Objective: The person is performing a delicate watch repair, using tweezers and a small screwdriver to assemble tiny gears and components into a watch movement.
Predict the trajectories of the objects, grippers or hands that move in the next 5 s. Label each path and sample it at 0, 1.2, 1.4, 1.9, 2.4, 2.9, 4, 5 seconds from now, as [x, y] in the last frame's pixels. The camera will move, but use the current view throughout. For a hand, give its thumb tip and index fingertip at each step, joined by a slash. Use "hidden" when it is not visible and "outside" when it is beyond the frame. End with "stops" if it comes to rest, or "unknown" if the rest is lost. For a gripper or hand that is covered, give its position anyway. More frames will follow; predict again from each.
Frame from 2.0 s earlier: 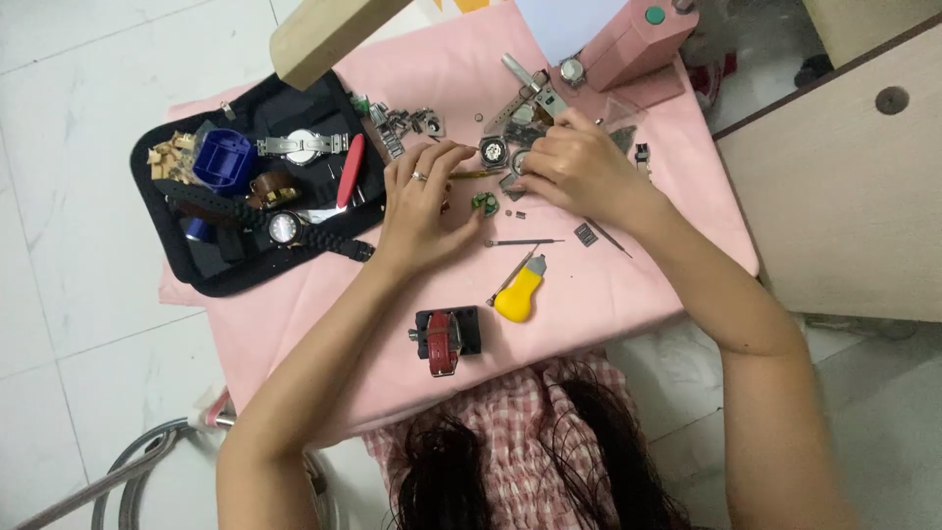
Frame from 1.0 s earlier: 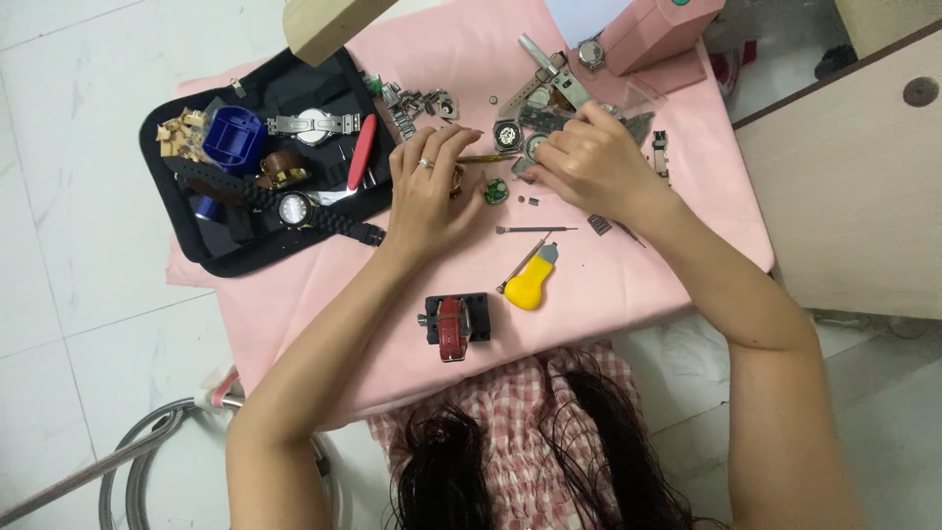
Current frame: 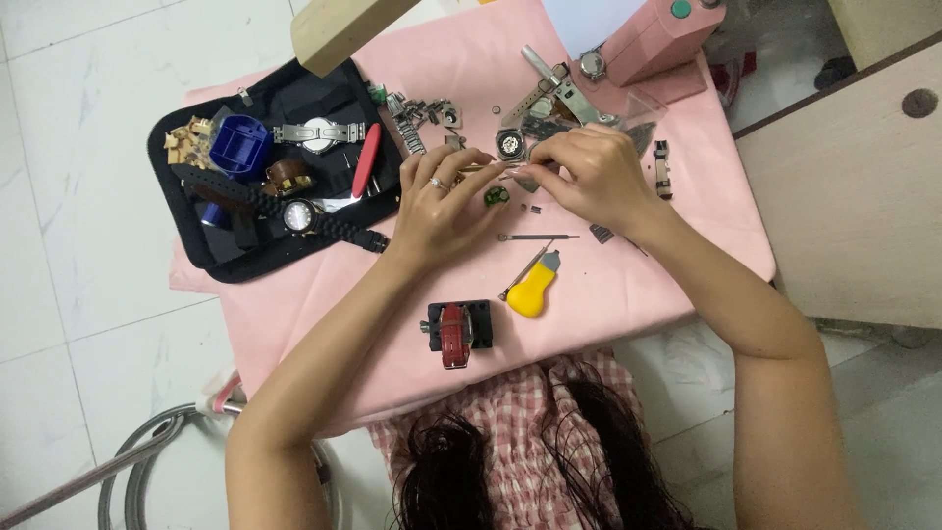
left hand: [503, 200]/[503, 164] [488, 180]/[490, 179] [488, 180]/[490, 181] [483, 189]/[495, 168] stops
right hand: [528, 167]/[532, 162] [510, 175]/[521, 178] [509, 174]/[523, 177] [520, 176]/[530, 174] [526, 179]/[535, 176] stops

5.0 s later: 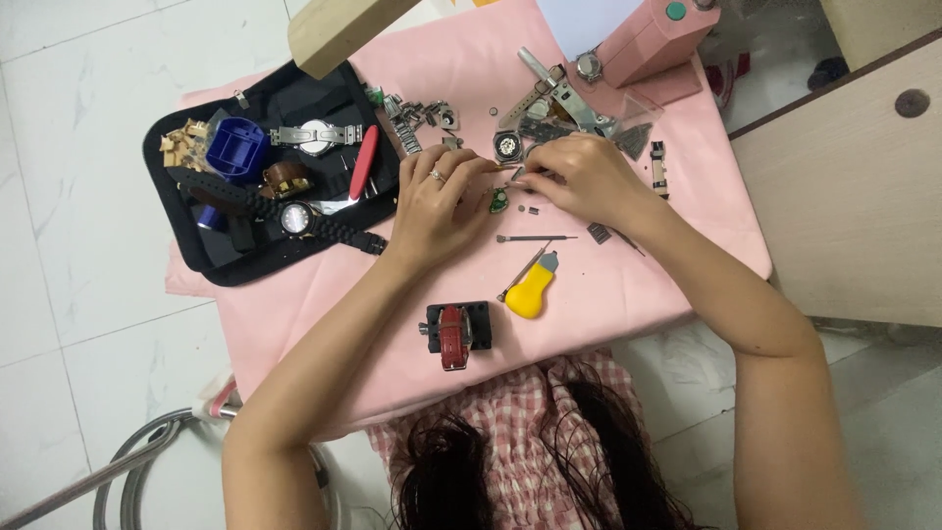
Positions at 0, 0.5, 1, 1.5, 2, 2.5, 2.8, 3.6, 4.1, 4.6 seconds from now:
slim gray precision screwdriver: [536, 238] [536, 238] [536, 238] [536, 238] [536, 238] [536, 238] [536, 238] [531, 246] [521, 248] [511, 179]
right hand: [526, 179]/[531, 172] [524, 178]/[529, 173] [523, 177]/[529, 173] [521, 179]/[528, 172] [521, 179]/[527, 172] [516, 192]/[523, 185] [509, 213]/[522, 201] [509, 266]/[505, 240] [509, 260]/[505, 255] [505, 191]/[499, 177]

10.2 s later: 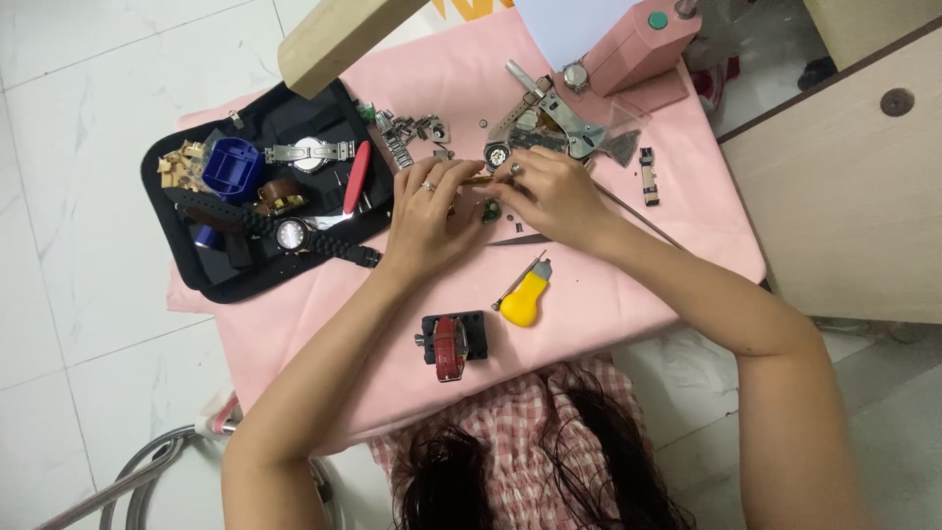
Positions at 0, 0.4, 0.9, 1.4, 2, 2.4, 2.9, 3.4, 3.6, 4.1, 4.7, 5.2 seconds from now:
slim gray precision screwdriver: [512, 172] [506, 173] [505, 179] [509, 177] [499, 272] stops
silver precision screwdriver: [518, 280] [518, 280] [518, 280] [518, 280] [518, 280] [527, 304] [504, 221] [507, 180] [506, 179] [504, 179] [503, 179] [491, 172]
yellow-handled case opener knife: [524, 296] [524, 296] [524, 296] [524, 296] [524, 296] [545, 309] stops
right hand: [490, 187]/[501, 186] [491, 189]/[500, 187] [490, 191]/[494, 186] [492, 187]/[497, 185] [507, 286]/[502, 272] [546, 326]/[537, 301] [505, 226]/[496, 218] [506, 171]/[502, 170] [506, 173]/[502, 172] [506, 169]/[504, 171] [499, 172]/[504, 172] [490, 178]/[496, 176]

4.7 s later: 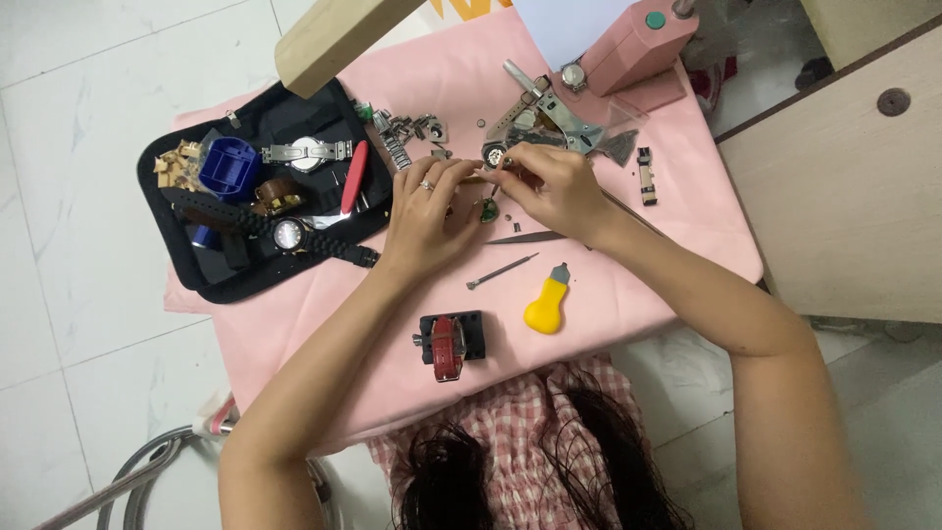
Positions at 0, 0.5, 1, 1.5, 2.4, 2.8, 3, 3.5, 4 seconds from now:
silver precision screwdriver: [499, 177] [487, 169] [485, 169] [486, 171] [494, 171] [485, 172] [486, 170] [490, 180] [511, 193]
right hand: [496, 170]/[501, 170] [487, 176]/[493, 175] [482, 178]/[495, 178] [483, 181]/[491, 175] [483, 181]/[495, 172] [486, 182]/[491, 177] [484, 183]/[492, 179] [488, 194]/[499, 188] [496, 197]/[507, 196]

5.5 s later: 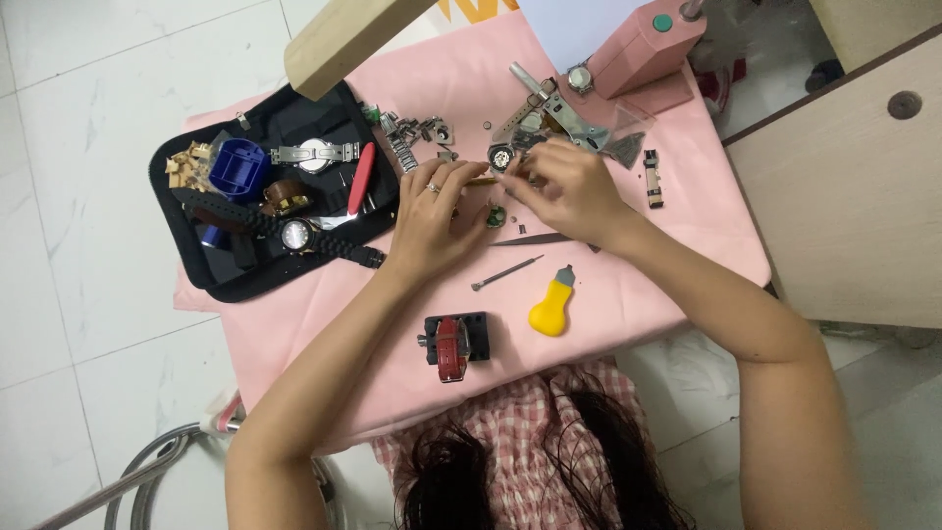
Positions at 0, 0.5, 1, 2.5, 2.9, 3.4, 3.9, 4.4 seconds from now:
silver precision screwdriver: [523, 168] [535, 154] [526, 157] [525, 159] [525, 159] [523, 161] [523, 162] [521, 216]
left hand: [487, 208]/[487, 165] [485, 206]/[482, 173] [480, 224]/[483, 201] stops
right hand: [505, 178]/[514, 177] [527, 146]/[525, 154] [521, 158]/[524, 166] [516, 161]/[523, 165] [516, 163]/[523, 167] [515, 164]/[524, 168] [516, 163]/[526, 170] [516, 228]/[514, 218]

